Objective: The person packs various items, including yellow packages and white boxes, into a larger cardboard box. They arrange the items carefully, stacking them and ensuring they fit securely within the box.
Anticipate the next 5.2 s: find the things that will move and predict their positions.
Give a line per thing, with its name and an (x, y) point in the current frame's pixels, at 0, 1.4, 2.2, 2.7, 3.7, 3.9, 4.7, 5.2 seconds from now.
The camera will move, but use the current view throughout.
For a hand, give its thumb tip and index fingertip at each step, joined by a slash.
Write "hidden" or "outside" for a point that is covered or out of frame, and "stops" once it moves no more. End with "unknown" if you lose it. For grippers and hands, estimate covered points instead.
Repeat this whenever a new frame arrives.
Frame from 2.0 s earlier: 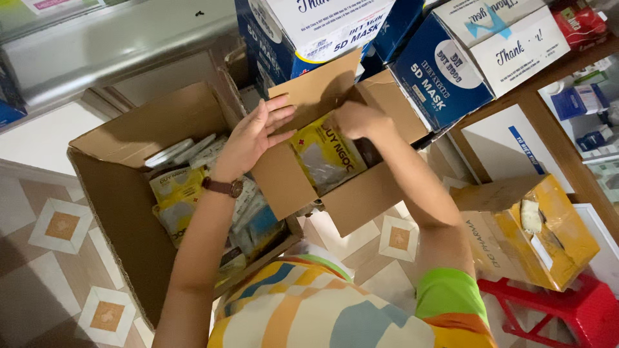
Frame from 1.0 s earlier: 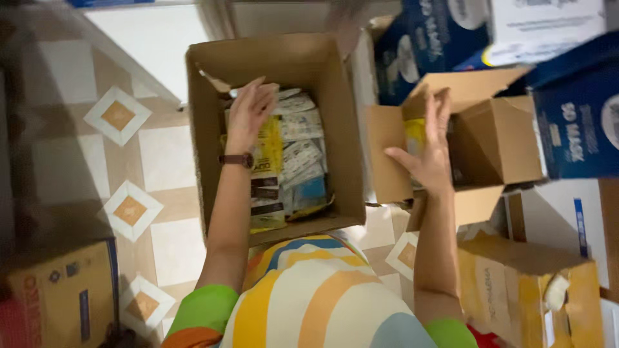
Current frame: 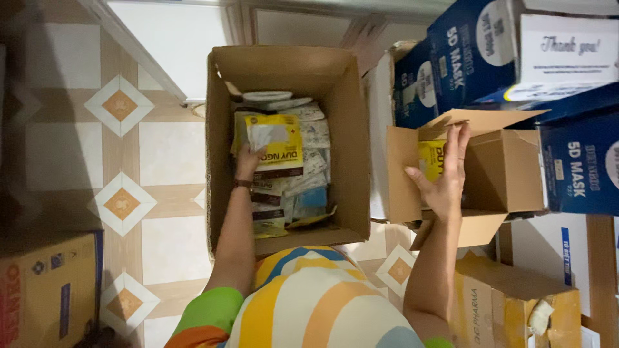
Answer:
small brown cardboard box: (464, 174) (464, 174) (464, 174) (464, 174) (460, 174) (459, 173) (499, 177) (470, 174)
yellow Duy Ngoc mask pack: (274, 144) (474, 117) (498, 208) (467, 200) (442, 172) (442, 172) (474, 174) (454, 177)
left hand: (266, 149)/(256, 141) (406, 134)/(404, 103) (455, 169)/(474, 147) (441, 116)/(441, 103) (429, 114)/(421, 109) (432, 110)/(420, 108) (458, 89)/(467, 83) (434, 104)/(432, 94)
right hand: (405, 170)/(456, 127) (426, 226)/(433, 185) (494, 239)/(513, 225) (462, 224)/(479, 211) (477, 235)/(491, 238) (470, 235)/(467, 223) (478, 259)/(485, 238) (490, 244)/(479, 223)

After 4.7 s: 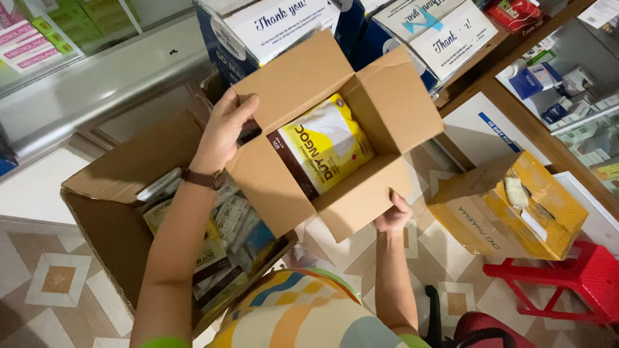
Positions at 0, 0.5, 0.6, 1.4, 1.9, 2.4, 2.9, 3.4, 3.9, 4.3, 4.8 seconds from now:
small brown cardboard box: (329, 137) (318, 147) (316, 147) (322, 139) stops
yellow Duy Ngoc mask pack: (164, 217) (164, 217) (164, 217) (164, 217) (162, 220) (158, 188) (236, 177) (323, 141) (320, 144) (307, 151) (298, 147)
left hand: (251, 101)/(257, 91) (263, 115)/(258, 109) (263, 121)/(256, 112) (185, 216)/(189, 219) (172, 218)/(179, 224) (167, 214)/(157, 201) (218, 213)/(212, 211) (265, 180)/(259, 166) (207, 196)/(201, 179) (195, 201)/(185, 183) (172, 206)/(168, 205)
right hand: (396, 196)/(391, 176) (391, 179)/(377, 168) (394, 180)/(377, 169) (276, 239)/(269, 240) (276, 242)/(271, 244) (247, 241)/(240, 239) (307, 214)/(307, 213) (366, 155)/(354, 142) (347, 162)/(330, 145) (327, 174)/(337, 171) (312, 201)/(305, 191)

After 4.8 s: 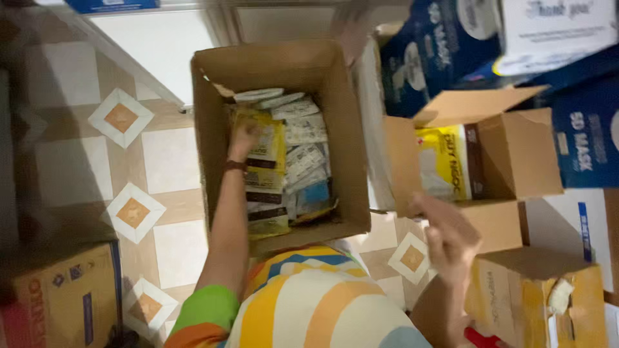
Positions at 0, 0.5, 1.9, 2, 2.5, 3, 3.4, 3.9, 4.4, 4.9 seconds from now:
yellow Duy Ngoc mask pack: (259, 143) (256, 136) (322, 173) (344, 177) (506, 176) (512, 153) (452, 155) (447, 158) (456, 161) (461, 159)
left hand: (261, 122)/(257, 118) (271, 160)/(273, 143) (258, 128)/(265, 123) (276, 126)/(279, 122) (423, 162)/(428, 137) (410, 127)/(416, 101) (347, 140)/(352, 132) (336, 143)/(341, 135) (293, 119)/(296, 114) (296, 169)/(283, 149)
right hand: (430, 221)/(421, 204) (361, 229)/(359, 213) (336, 200)/(337, 194) (350, 208)/(351, 200) (490, 199)/(496, 183) (540, 170)/(546, 157) (479, 162)/(482, 148) (473, 165)/(484, 155) (451, 188)/(444, 176) (402, 230)/(397, 221)

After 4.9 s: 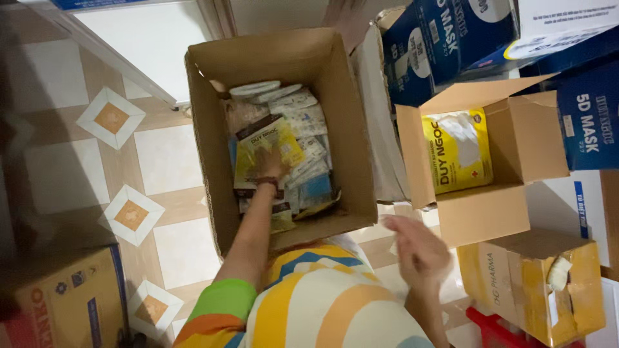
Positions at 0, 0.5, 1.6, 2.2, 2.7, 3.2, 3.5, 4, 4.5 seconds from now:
yellow Duy Ngoc mask pack: (269, 145) (267, 142) (367, 197) (577, 170) (471, 144) (460, 151) (458, 149) (469, 142) (469, 142)
yellow Duy Ngoc mask pack: (248, 172) (248, 172) (248, 172) (248, 172) (248, 172) (248, 172) (248, 172) (248, 172) (262, 164)
left hand: (287, 165)/(273, 145) (282, 158)/(278, 142) (286, 168)/(288, 151) (399, 165)/(404, 141) (387, 169)/(389, 145) (383, 166)/(385, 142) (373, 158)/(376, 132) (257, 109)/(254, 111) (292, 180)/(268, 152)
right hand: (400, 228)/(395, 219) (350, 220)/(345, 210) (363, 210)/(363, 201) (577, 176)/(589, 167) (497, 150)/(503, 146) (492, 163)/(504, 152) (447, 171)/(449, 172) (385, 206)/(378, 198) (360, 210)/(355, 202)

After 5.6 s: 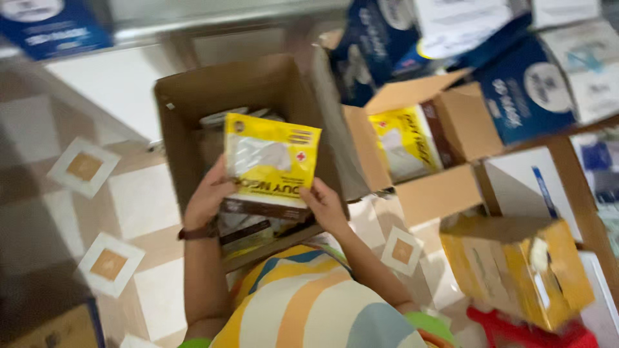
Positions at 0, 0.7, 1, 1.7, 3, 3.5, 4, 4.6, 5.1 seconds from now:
yellow Duy Ngoc mask pack: (271, 166) (381, 169) (446, 147) (415, 137) (420, 130) stops
yellow Duy Ngoc mask pack: (299, 215) (299, 215) (299, 215) (299, 215) (299, 215) (311, 205) (286, 160) (363, 155) (459, 143)
left hand: (236, 189)/(239, 150) (334, 152)/(343, 124) (363, 150)/(370, 123) (350, 163)/(357, 146) (305, 206)/(299, 192) (309, 207)/(301, 207) (266, 174)/(269, 170) (314, 164)/(320, 149) (345, 119)/(347, 101)
right hand: (300, 191)/(298, 185) (396, 199)/(417, 175) (479, 178)/(482, 168) (429, 158)/(431, 146) (390, 190)/(387, 183) (391, 206)/(387, 196) (344, 196)/(341, 185) (372, 196)/(367, 188) (462, 175)/(472, 166)

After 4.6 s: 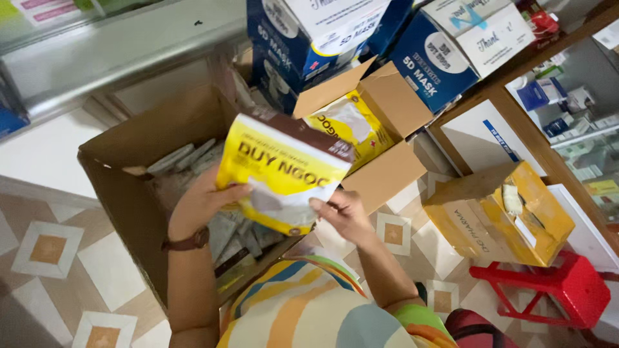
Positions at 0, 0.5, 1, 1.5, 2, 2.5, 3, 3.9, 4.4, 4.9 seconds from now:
yellow Duy Ngoc mask pack: (283, 172) (375, 134) (342, 136) (335, 132) (332, 130) (341, 123) stops
yellow Duy Ngoc mask pack: (235, 268) (235, 268) (235, 268) (235, 268) (235, 268) (235, 268) (239, 276) (230, 227) (233, 203) (325, 152)
left hand: (247, 191)/(251, 174) (263, 141)/(259, 124) (259, 155)/(249, 132) (264, 158)/(263, 141) (225, 172)/(223, 159) (242, 252)/(239, 243) (260, 265)/(256, 257) (231, 221)/(238, 210) (189, 204)/(201, 183) (288, 166)/(285, 143)
right hand: (313, 205)/(307, 198) (391, 160)/(398, 150) (356, 156)/(355, 158) (326, 171)/(323, 157) (324, 172)/(319, 148) (344, 159)/(341, 154) (352, 162)/(352, 155) (352, 170)/(349, 165) (288, 227)/(295, 177) (358, 166)/(362, 155)

